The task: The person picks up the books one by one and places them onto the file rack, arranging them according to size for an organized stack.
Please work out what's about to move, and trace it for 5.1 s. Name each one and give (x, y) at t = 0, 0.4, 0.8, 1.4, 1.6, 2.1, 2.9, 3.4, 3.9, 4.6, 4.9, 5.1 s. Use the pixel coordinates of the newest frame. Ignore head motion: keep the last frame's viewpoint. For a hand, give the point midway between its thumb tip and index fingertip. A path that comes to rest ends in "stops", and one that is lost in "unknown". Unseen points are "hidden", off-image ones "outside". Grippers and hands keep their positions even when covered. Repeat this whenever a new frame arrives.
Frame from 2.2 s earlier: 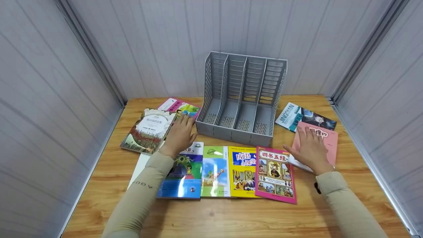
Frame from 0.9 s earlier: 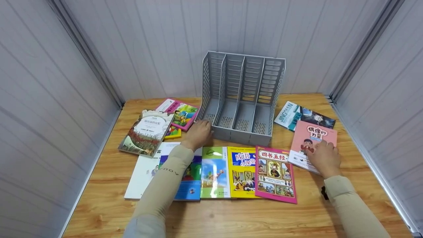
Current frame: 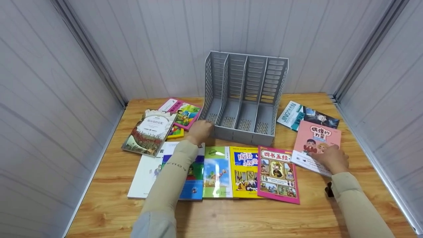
pink book with two cartoon children: (317, 147) (317, 147) (318, 148) (318, 147) (317, 147) (317, 143) (317, 135) (317, 129) (317, 123) (312, 121) (307, 121) (303, 121)
right hand: (321, 152) (323, 150) (326, 150) (325, 150) (327, 148) (330, 143) (328, 130) (326, 123) (325, 118) (319, 115) (315, 117) (310, 118)

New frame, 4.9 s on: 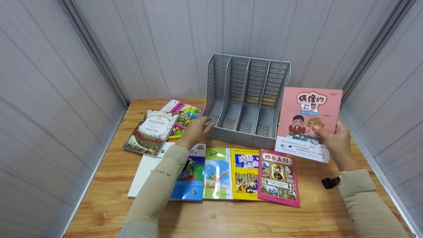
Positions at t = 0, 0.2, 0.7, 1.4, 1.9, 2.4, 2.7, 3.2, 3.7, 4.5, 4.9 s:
pink book with two cartoon children: (308, 124) (304, 124) (294, 127) (274, 129) (262, 131) (251, 134) (249, 135) (245, 131) (233, 120) (211, 105) (202, 99)
left hand: (211, 121) (212, 120) (217, 118) (225, 119) (231, 119) (238, 121) (238, 121) (235, 118) (224, 109) (201, 99) (192, 94)
right hand: (316, 120) (311, 121) (300, 122) (282, 125) (270, 127) (258, 130) (256, 130) (254, 128) (257, 122) (257, 127) (257, 131)

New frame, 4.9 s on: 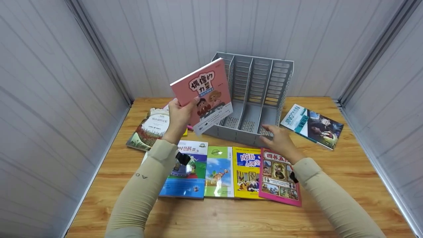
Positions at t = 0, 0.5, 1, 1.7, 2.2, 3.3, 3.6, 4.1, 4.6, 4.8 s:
pink book with two cartoon children: (204, 97) (200, 93) (200, 92) (203, 87) (202, 88) (206, 91) (207, 94) stops
left hand: (195, 93) (193, 92) (193, 90) (196, 87) (196, 89) (202, 95) (203, 99) stops

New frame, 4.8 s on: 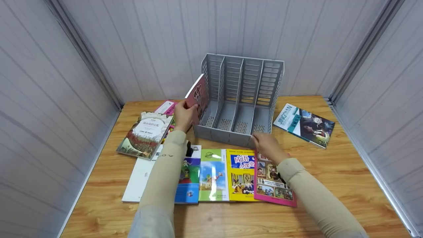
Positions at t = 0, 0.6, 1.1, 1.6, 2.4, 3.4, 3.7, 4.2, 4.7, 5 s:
teal and white JINGDIAN book: (304, 125) (304, 125) (304, 125) (304, 125) (304, 125) (304, 124) (305, 126) (305, 130) (305, 135) (304, 139)
left hand: (193, 103) (187, 96) (186, 97) (196, 109) (212, 126) (211, 130) stops
right hand: (250, 139) (251, 132) (268, 123) (284, 119) (295, 126) (306, 133) (305, 135) (300, 143) (296, 146) (294, 147)

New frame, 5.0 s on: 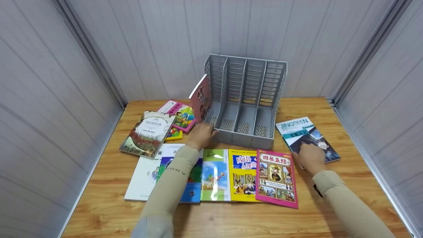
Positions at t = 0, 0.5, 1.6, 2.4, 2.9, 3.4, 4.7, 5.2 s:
teal and white JINGDIAN book: (307, 140) (303, 141) (305, 142) (306, 142) (308, 139) (307, 137) (312, 110) (316, 102)
right hand: (296, 149) (309, 145) (316, 151) (321, 148) (320, 145) (317, 141) (317, 119) (319, 114)

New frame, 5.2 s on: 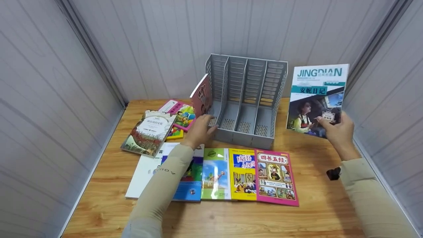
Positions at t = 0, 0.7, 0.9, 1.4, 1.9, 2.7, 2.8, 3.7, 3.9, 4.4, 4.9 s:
teal and white JINGDIAN book: (317, 101) (306, 99) (299, 101) (278, 110) (260, 123) (252, 141) (252, 142) (247, 139) (246, 135) (243, 125) hidden
left hand: (214, 121) (215, 113) (216, 113) (217, 113) (221, 115) (230, 135) (230, 136) (228, 133) (227, 130) (221, 122) unknown
right hand: (320, 114) (310, 110) (306, 111) (291, 120) (277, 132) (268, 148) (267, 149) (263, 145) (263, 140) (270, 124) unknown

